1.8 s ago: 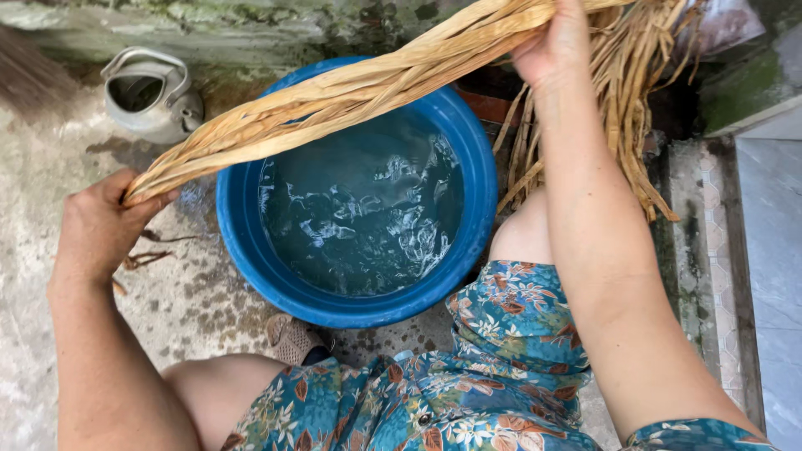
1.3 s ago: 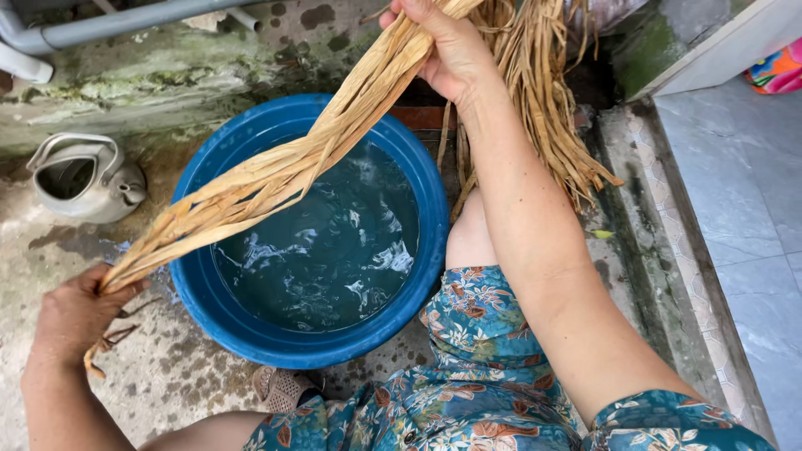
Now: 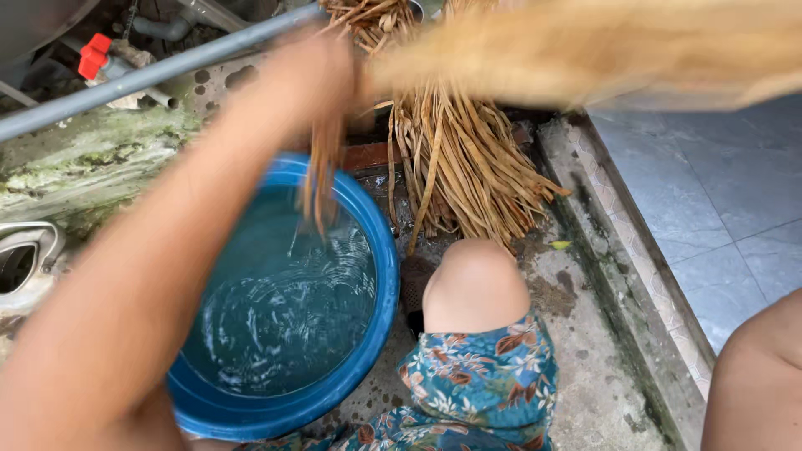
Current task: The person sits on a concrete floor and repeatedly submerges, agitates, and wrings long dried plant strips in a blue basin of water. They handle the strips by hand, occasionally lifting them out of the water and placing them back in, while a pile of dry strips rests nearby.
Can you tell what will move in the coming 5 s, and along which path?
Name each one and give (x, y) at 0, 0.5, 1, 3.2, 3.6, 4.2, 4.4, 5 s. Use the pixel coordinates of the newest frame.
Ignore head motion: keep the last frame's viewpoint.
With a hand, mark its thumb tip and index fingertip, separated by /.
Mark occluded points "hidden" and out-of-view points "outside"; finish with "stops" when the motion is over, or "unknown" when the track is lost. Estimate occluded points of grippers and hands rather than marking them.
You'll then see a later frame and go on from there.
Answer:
long bundle of tan plant strips: (589, 53) (432, 37) (316, 25) (235, 75) (235, 75) (235, 75) (235, 75) hidden
thick bundle of dried plant strips: (470, 144) (470, 144) (470, 144) (470, 144) (457, 124) (443, 171) (342, 228) (278, 239)
left hand: (362, 109)/(337, 90) (297, 127)/(289, 81) (229, 293)/(228, 275) (202, 352)/(191, 328) (207, 349)/(195, 324) (294, 249)/(297, 224) (328, 235)/(331, 209) (280, 209)/(249, 201)

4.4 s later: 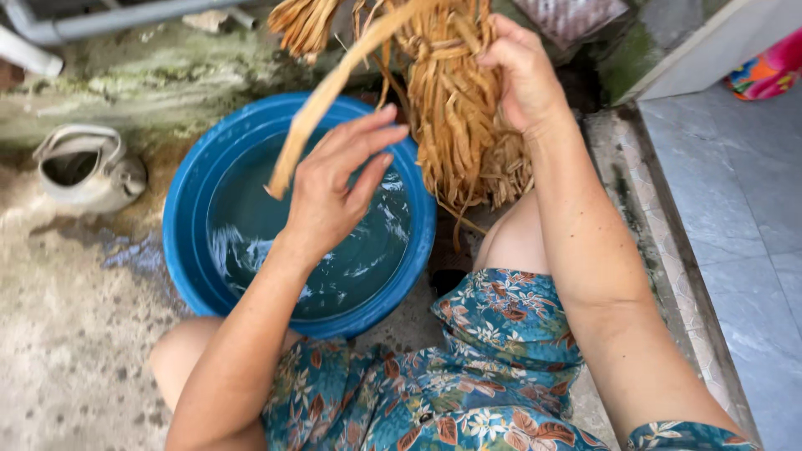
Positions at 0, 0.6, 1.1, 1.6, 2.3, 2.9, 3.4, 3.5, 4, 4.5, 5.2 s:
thick bundle of dried plant strips: (451, 94) (333, 142) (340, 145) (333, 156) (351, 162) (321, 139) (347, 146) (342, 146) (347, 150) (374, 146) (348, 156)
single knotted brown plant strip: hidden (338, 123) (312, 134) (328, 152) (317, 142) (291, 138) (321, 154) (318, 158) (334, 162) (311, 126) (331, 140)
left hand: (388, 158)/(398, 131) (339, 136)/(312, 124) (318, 145)/(294, 124) (318, 154)/(334, 178) (305, 164)/(299, 148) (270, 158)/(263, 156) (319, 179)/(334, 202) (323, 186)/(329, 208) (316, 174)/(328, 186) (270, 155)/(277, 152) (335, 159)/(321, 153)
right hand: (488, 59)/(466, 26) (368, 145)/(349, 80) (348, 138)/(339, 69) (347, 128)/(340, 62) (349, 123)/(346, 70) (328, 149)/(323, 96) (336, 131)/(329, 69) (338, 137)/(329, 76) (340, 140)/(330, 81) (353, 113)/(359, 74) (333, 142)/(326, 86)

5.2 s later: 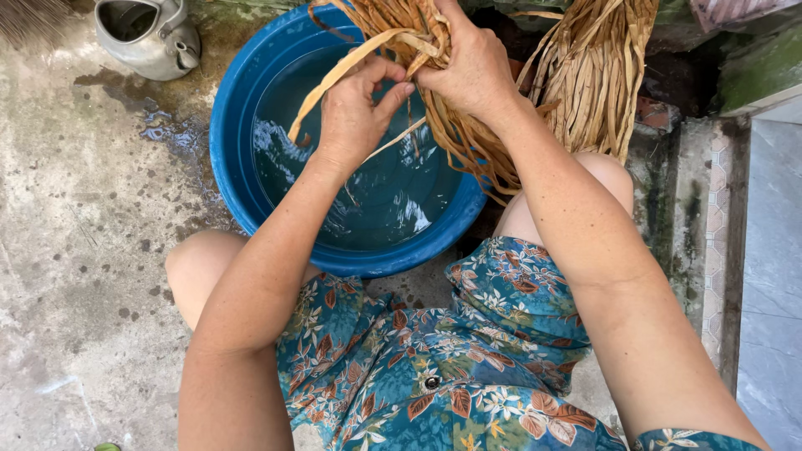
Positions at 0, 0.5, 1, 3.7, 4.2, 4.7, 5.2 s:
thick bundle of dried plant strips: (449, 88) (449, 81) (420, 83) (563, 109) stops
single knotted brown plant strip: (414, 65) (344, 40) (247, 58) (335, 178) (300, 66) (355, 137) (355, 137)
small bunch of thin plant strips: hidden hidden hidden (385, 107) (389, 108) (393, 110) (390, 124)
left hand: (411, 88)/(398, 77) (408, 92)/(399, 95) outside (309, 201)/(304, 196) (275, 116)/(274, 118) (341, 134)/(310, 107) (318, 202)/(311, 174)
right hand: (413, 68)/outside (426, 50)/outside (408, 86)/outside (468, 119)/(458, 68) unknown

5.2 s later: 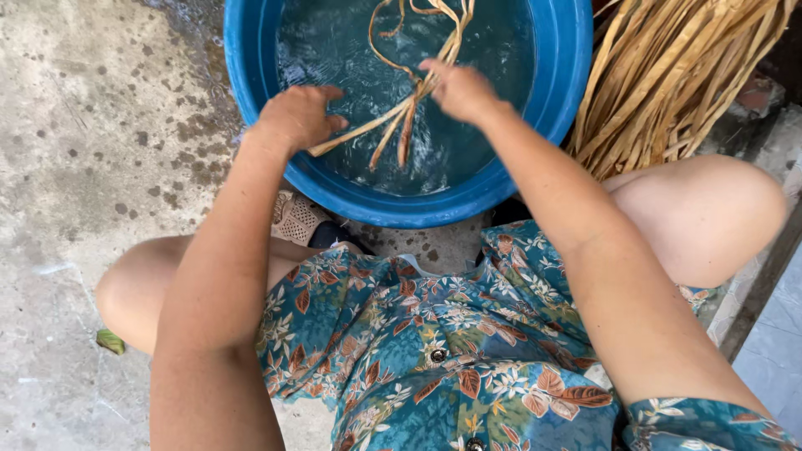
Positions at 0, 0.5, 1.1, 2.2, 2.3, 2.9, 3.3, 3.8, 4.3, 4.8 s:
single knotted brown plant strip: (414, 78) (409, 68) (358, 32) (66, 66) stops
small bunch of thin plant strips: (454, 38) (454, 38) (454, 38) (452, 48) (438, 58) (418, 59) (456, 54) outside (449, 63) outside
left hand: (346, 126)/(341, 89) (347, 133)/(343, 98) (360, 86)/(360, 81) (407, 145)/(400, 148) (414, 148)/(414, 163) (425, 133)/(427, 126) (429, 157)/(421, 179) (215, 103)/(220, 86) (365, 167)/(367, 185) (227, 98)/(237, 110)
right hand: (431, 92)/(418, 64) (405, 102)/(408, 86) (356, 69)/(364, 0) (425, 96)/(424, 103) (401, 119)/(405, 121) (393, 107)/(393, 119) (447, 74)/(444, 75) (486, 28)/(478, 49) (457, 56)/(446, 63) (407, 43)/(395, 50)

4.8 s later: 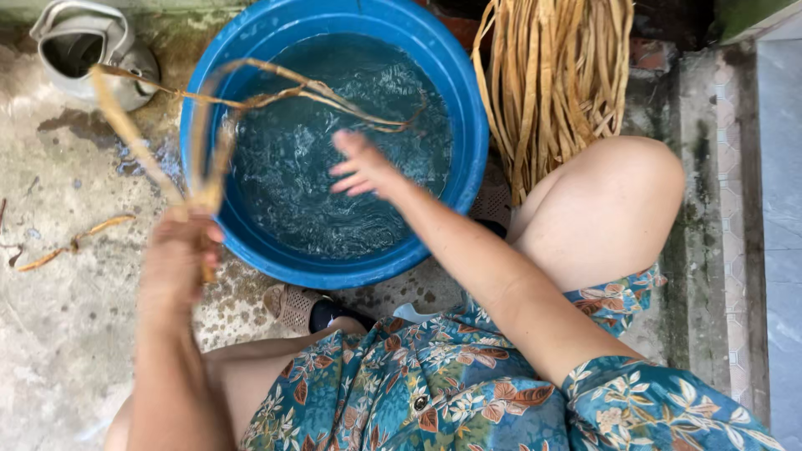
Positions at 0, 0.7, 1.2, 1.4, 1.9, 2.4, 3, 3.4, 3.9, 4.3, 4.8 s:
small bunch of thin plant strips: (238, 81) (245, 139) (328, 143) (360, 176) (167, 86) (365, 168) (238, 93) (277, 87) (276, 109) (295, 120) (270, 158)
left hand: (199, 225)/(210, 231) (112, 230)/(140, 238) (350, 256)/(352, 272) (213, 242)/(231, 253) (230, 226)/(228, 233) (224, 232)/(243, 239) (265, 182)/(272, 175) (321, 206)/(321, 202) (361, 216)/(355, 208) (389, 192)/(390, 212) (116, 223)/(153, 233)
right hand: (337, 129)/(335, 136) (429, 102)/(435, 112) (337, 159)/(339, 163) (409, 130)/(414, 130) (315, 141)/(292, 166) (413, 117)/(409, 118) (338, 196)/(338, 186) (411, 140)/(424, 135) (386, 156)/(406, 140) (343, 162)/(341, 171) (451, 105)/(438, 115)

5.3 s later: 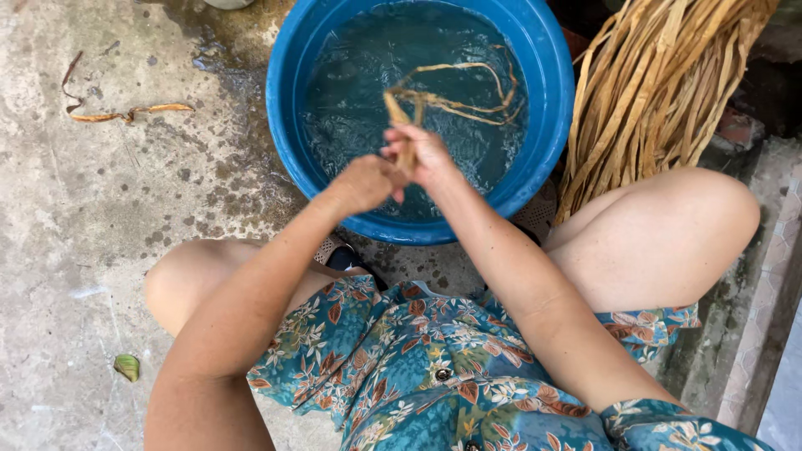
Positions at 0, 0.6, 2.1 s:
small bunch of thin plant strips: (407, 98) (346, 68) (380, 81)
left hand: (402, 176)/(397, 194) (212, 111)/(228, 124) (389, 194)/(378, 181)
right hand: (388, 112)/(384, 117) (512, 88)/(492, 116) (382, 150)/(375, 153)

